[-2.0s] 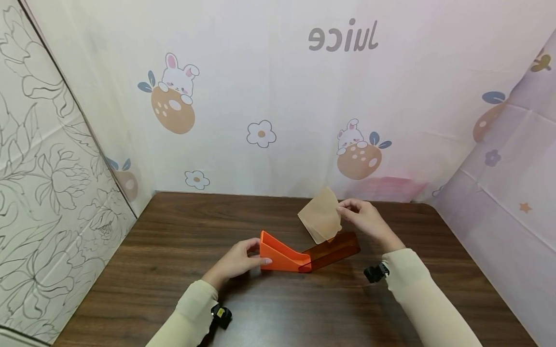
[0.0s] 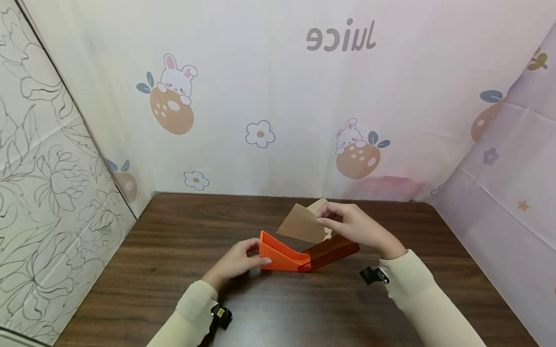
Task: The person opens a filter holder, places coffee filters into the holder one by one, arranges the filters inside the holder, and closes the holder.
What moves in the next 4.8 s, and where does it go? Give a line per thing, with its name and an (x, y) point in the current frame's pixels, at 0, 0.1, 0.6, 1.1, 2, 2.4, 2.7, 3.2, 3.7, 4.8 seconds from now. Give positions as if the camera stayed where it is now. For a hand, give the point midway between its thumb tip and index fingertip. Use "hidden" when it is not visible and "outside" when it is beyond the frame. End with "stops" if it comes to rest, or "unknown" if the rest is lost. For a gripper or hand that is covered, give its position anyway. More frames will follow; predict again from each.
brown paper coffee filter: (301, 225) (300, 224) (297, 232) (293, 239) (287, 243) (284, 245) stops
right hand: (327, 224) (326, 224) (322, 227) (315, 232) (304, 238) (300, 242) (298, 244) (297, 247) (296, 247) (304, 238)

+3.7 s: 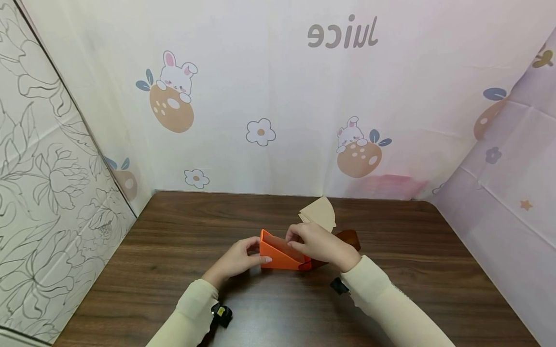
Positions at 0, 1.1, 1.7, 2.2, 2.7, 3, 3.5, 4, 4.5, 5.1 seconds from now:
right hand: (297, 246) (304, 238) (315, 225) (325, 217) (334, 211) (338, 208) (341, 209) stops

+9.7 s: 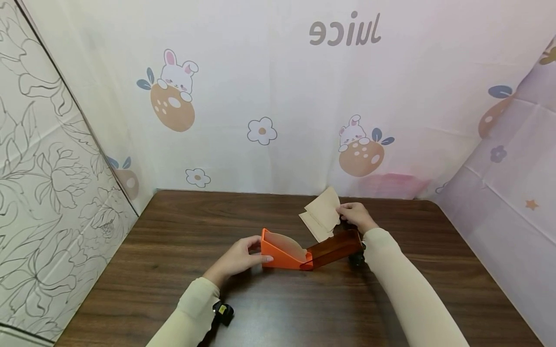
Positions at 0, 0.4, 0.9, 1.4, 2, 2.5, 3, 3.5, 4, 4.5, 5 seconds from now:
brown paper coffee filter: (325, 209) (327, 209) (326, 208) (325, 207) (321, 205) (319, 206) (314, 209) (313, 209) (311, 210) (307, 216) (301, 222)
right hand: (347, 209) (349, 209) (348, 208) (348, 207) (344, 204) (342, 205) (338, 206) (339, 207) (337, 208) (334, 212) (327, 217)

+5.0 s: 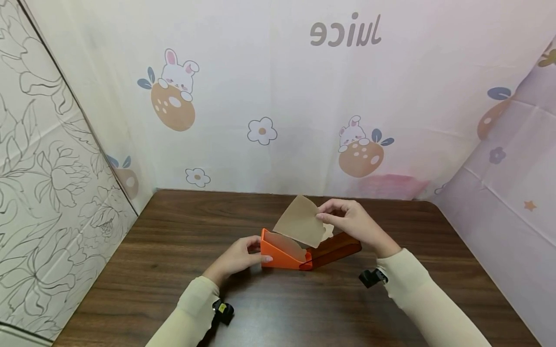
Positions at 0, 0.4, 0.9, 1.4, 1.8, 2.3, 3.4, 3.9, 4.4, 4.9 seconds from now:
brown paper coffee filter: (301, 222) (297, 229) (292, 236) (289, 241) (288, 243) stops
right hand: (327, 217) (320, 224) (315, 230) (309, 235) (307, 239) (305, 241) (303, 247) (303, 246) (303, 244) (309, 236)

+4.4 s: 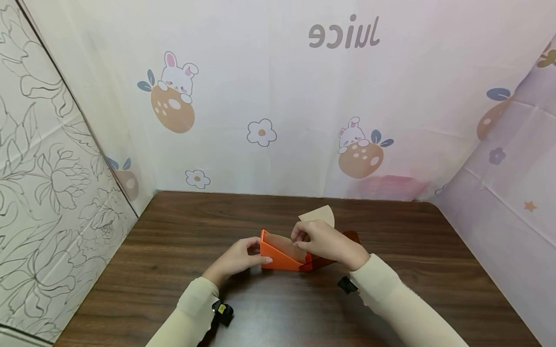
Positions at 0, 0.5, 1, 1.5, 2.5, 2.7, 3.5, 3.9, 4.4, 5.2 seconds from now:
right hand: (302, 245) (308, 237) (320, 226) (330, 220) (342, 216) (343, 216) (342, 223) (341, 224) stops

